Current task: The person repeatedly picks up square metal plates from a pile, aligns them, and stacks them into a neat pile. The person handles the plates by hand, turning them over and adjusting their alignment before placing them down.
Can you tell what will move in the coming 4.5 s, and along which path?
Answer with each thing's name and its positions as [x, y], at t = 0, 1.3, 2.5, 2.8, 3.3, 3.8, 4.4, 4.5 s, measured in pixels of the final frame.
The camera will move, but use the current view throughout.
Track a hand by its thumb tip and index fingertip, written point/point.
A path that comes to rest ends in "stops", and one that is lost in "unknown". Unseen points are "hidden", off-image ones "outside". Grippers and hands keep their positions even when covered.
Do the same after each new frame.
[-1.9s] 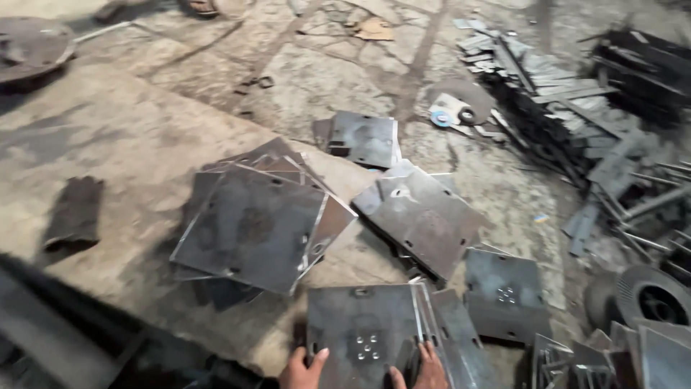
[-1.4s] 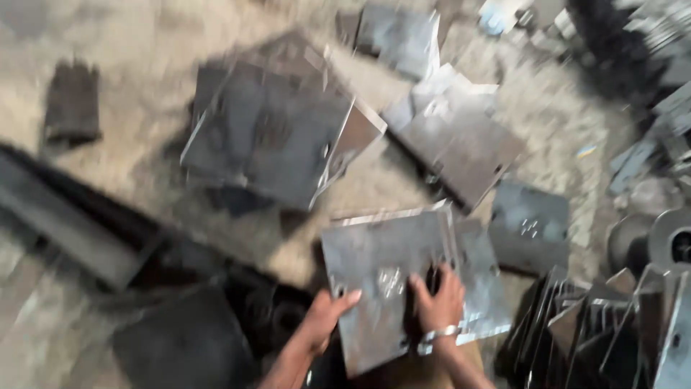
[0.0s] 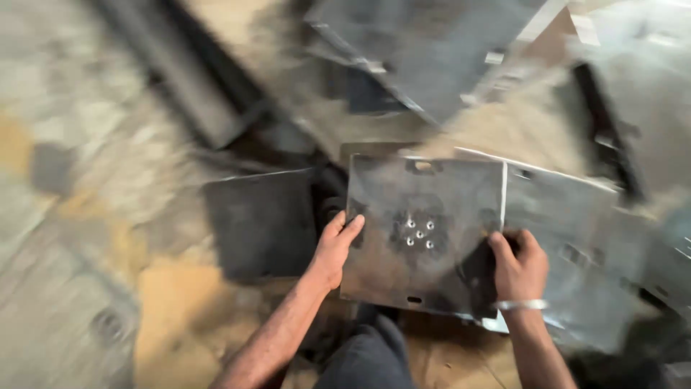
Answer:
dark square steel plate with bright center holes: [422, 234] [261, 222] stops
gray square steel plate with rough center patch: [432, 38] [432, 38] [400, 101] [457, 216] [525, 249] [524, 235] stops
left hand: [358, 219]/[364, 212] [420, 112]/[418, 130] [340, 168]/[331, 136] [367, 247]/[371, 230] [452, 268]/[432, 260] [421, 300]/[405, 276] [417, 296]/[398, 282] [417, 295]/[399, 281]
right hand: [492, 234]/[497, 236] [446, 209]/[436, 200] [526, 241]/[511, 235] [534, 270]/[520, 255] [557, 277]/[566, 280] [526, 325]/[563, 294] [528, 326]/[555, 296] [527, 325]/[553, 303]

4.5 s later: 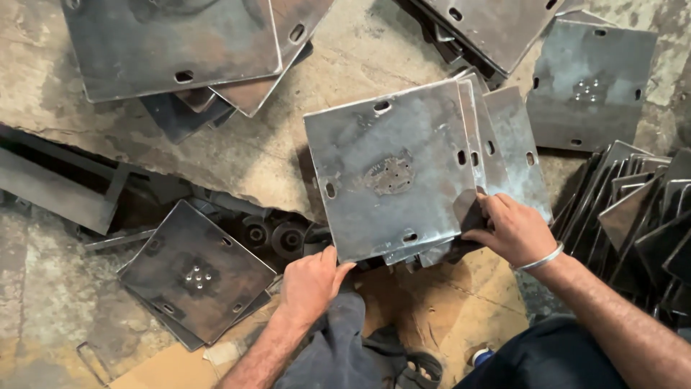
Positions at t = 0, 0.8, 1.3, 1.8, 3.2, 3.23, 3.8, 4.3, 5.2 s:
gray square steel plate with rough center patch: [390, 175] [392, 174] [382, 170] [380, 167] [392, 170] [391, 171] [345, 162] [374, 176] [384, 176]
left hand: [353, 266]/[331, 263] [354, 266]/[334, 258] [350, 261]/[330, 263] [347, 260]/[325, 260] [352, 259]/[331, 230] [351, 258]/[330, 229] [269, 192]/[244, 174] [320, 193]/[292, 164] [346, 268]/[319, 230]
right hand: [467, 237]/[481, 205] [474, 236]/[479, 206] [464, 228]/[472, 201] [462, 226]/[471, 199] [462, 202]/[476, 196] [461, 204]/[475, 199] [423, 157]/[444, 117] [432, 239]/[465, 201] [441, 247]/[469, 204]

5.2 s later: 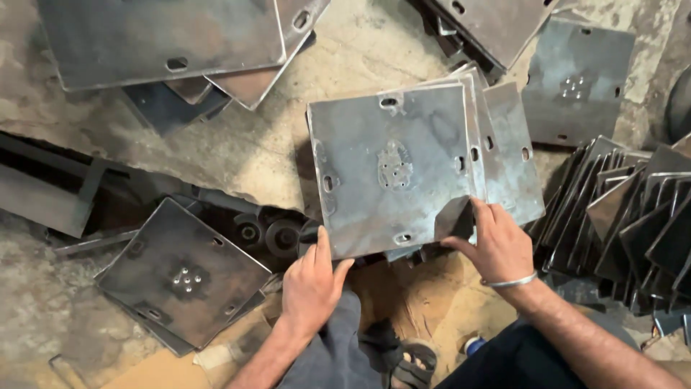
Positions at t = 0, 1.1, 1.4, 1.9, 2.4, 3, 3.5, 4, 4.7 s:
gray square steel plate with rough center patch: [393, 170] [395, 165] [393, 165] [390, 162] [384, 165] [382, 165] [389, 154] [389, 140] [388, 142]
left hand: [352, 266]/[322, 228] [351, 266]/[328, 234] [352, 265]/[328, 235] [347, 262]/[327, 239] [345, 263]/[326, 239] [340, 267]/[325, 249] [330, 242]/[319, 224] [328, 234]/[312, 224] [330, 238]/[313, 230]
right hand: [447, 240]/[475, 196] [465, 233]/[482, 206] [465, 234]/[479, 208] [466, 233]/[475, 209] [462, 231]/[480, 223] [461, 234]/[469, 213] [455, 230]/[471, 217] [457, 222]/[465, 200] [458, 222]/[463, 197]

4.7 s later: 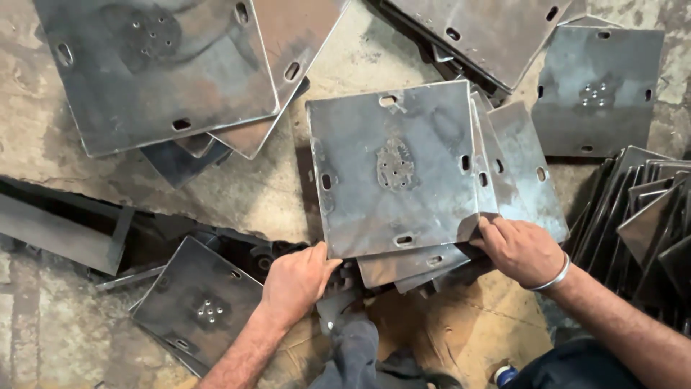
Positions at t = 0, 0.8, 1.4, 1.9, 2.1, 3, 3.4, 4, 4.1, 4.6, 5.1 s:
gray square steel plate with rough center patch: [395, 166] [391, 168] [393, 181] [392, 179] [391, 179] [395, 162] [397, 163] [401, 173] [401, 173] [404, 173] [397, 168]
left hand: [339, 266]/[321, 258] [324, 169]/[306, 149] [323, 188]/[312, 171] [320, 181]/[310, 163] [321, 183]/[309, 164] [336, 219]/[316, 195] [352, 213]/[331, 183] [407, 97]/[398, 101] [408, 97]/[398, 102] [410, 94]/[400, 98] [330, 188]/[308, 172]
right hand: [476, 246]/[481, 220] [449, 168]/[468, 148] [450, 182]/[467, 159] [449, 179]/[466, 155] [449, 181]/[467, 159] [451, 183]/[475, 157] [454, 176]/[476, 158] stops

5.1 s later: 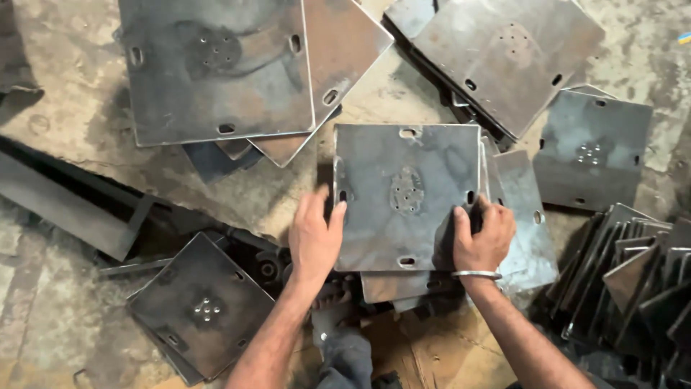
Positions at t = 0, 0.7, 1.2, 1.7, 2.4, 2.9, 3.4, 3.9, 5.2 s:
gray square steel plate with rough center patch: [407, 193] [386, 235] [310, 287] [234, 289] [265, 229] stops
gray square steel plate with dark center stain: [216, 52] [216, 52] [216, 52] [216, 52] [216, 52] [257, 121] [406, 258] [407, 204] [409, 197]
left hand: [345, 201]/[326, 182] [332, 256]/[315, 261] [260, 322]/[265, 327] [200, 332]/[211, 319] [158, 228]/[134, 218] [246, 221]/[246, 217] [345, 329]/[357, 312] [351, 261]/[323, 255] [348, 277]/[326, 263]
right hand: [457, 210]/[479, 199] [439, 249]/[459, 236] [367, 297]/[379, 267] [311, 339]/[315, 292] [362, 282]/[366, 249] [360, 124]/[371, 110] [482, 298]/[476, 281] [467, 255]/[492, 235] [465, 273]/[483, 246]

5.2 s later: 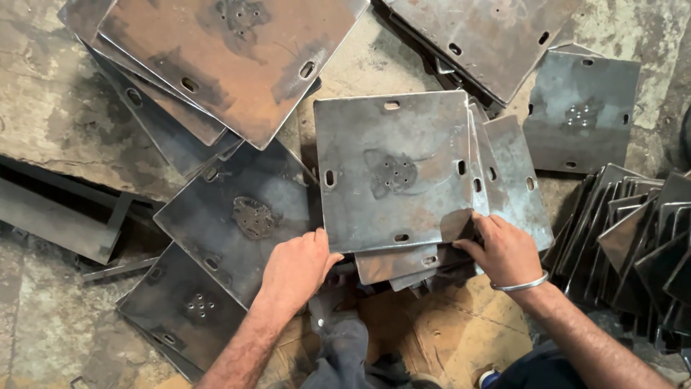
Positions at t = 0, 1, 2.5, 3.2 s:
left hand: [341, 259]/[318, 247] [339, 258]/[318, 254] [341, 255]/[319, 239] [326, 209]/[315, 193]
right hand: [458, 244]/[474, 216] [456, 247]/[471, 222] [464, 174]/[472, 161] [459, 188]/[470, 170]

